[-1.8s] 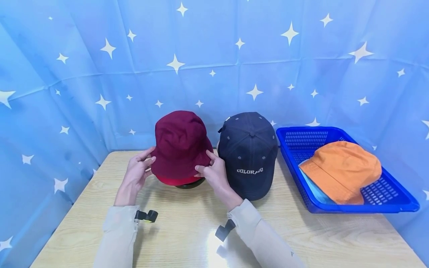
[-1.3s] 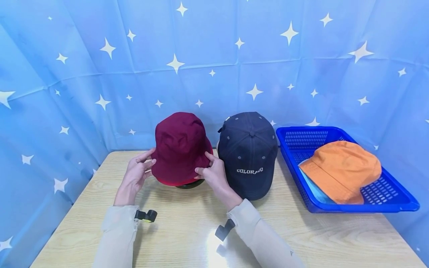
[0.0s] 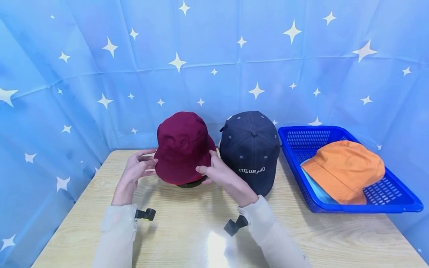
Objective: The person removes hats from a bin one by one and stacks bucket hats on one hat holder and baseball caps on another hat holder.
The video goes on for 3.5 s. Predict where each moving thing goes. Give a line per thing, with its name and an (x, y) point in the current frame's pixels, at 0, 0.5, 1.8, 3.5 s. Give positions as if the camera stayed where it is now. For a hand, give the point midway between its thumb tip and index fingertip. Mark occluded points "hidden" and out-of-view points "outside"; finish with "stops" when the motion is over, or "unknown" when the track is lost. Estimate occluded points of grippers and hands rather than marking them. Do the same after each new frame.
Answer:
orange bucket hat: (345, 170) (345, 170) hidden (364, 152)
left hand: (161, 156) (158, 146) (306, 188) (332, 197)

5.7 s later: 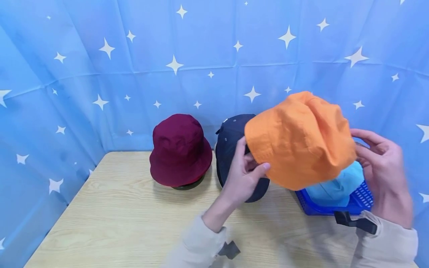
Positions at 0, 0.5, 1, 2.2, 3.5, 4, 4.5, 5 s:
orange bucket hat: (300, 141) (236, 136) (190, 130) (177, 139) (178, 137) (179, 140) (179, 145) (179, 147)
left hand: (269, 149) (200, 144) (161, 135) (149, 138) (151, 143) (155, 149) (156, 154) (157, 156)
right hand: (358, 137) (291, 133) (239, 126) (207, 146) (207, 148) (204, 153) (202, 158) (202, 160)

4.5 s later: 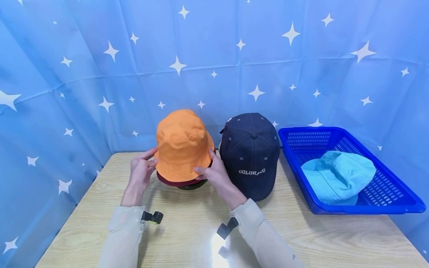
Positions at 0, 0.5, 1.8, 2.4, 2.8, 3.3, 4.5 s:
left hand: (161, 154) (162, 156) (160, 150) (158, 152) (151, 148) (174, 142) (326, 202)
right hand: (206, 158) (206, 160) (207, 161) (207, 160) (203, 160) (251, 152) (364, 158)

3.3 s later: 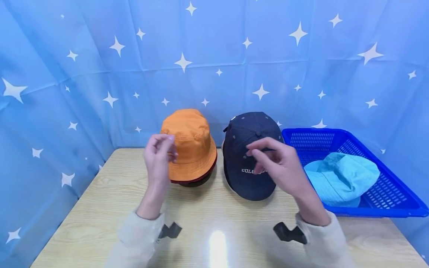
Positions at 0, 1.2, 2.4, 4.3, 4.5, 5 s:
light blue bucket hat: (343, 179) (341, 178) (329, 169) (315, 142) (277, 134) (224, 119)
left hand: (178, 138) (329, 203) (314, 180) (271, 155) (241, 151) (188, 135)
right hand: (256, 151) (368, 161) (370, 144) (361, 142) (332, 141) (266, 128)

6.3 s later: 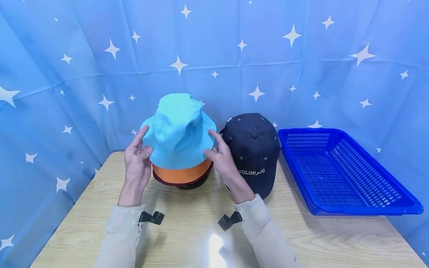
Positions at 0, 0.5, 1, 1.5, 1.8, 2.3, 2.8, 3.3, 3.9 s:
light blue bucket hat: (179, 131) (179, 128) (180, 128) (180, 132) (181, 133) (181, 135) (182, 142) (182, 145) hidden
left hand: (155, 137) (155, 137) (154, 138) (153, 137) (154, 140) (156, 142) (159, 149) (160, 152) unknown
right hand: (212, 139) (215, 138) (214, 141) (211, 145) (211, 143) (213, 147) (211, 153) (210, 155) unknown

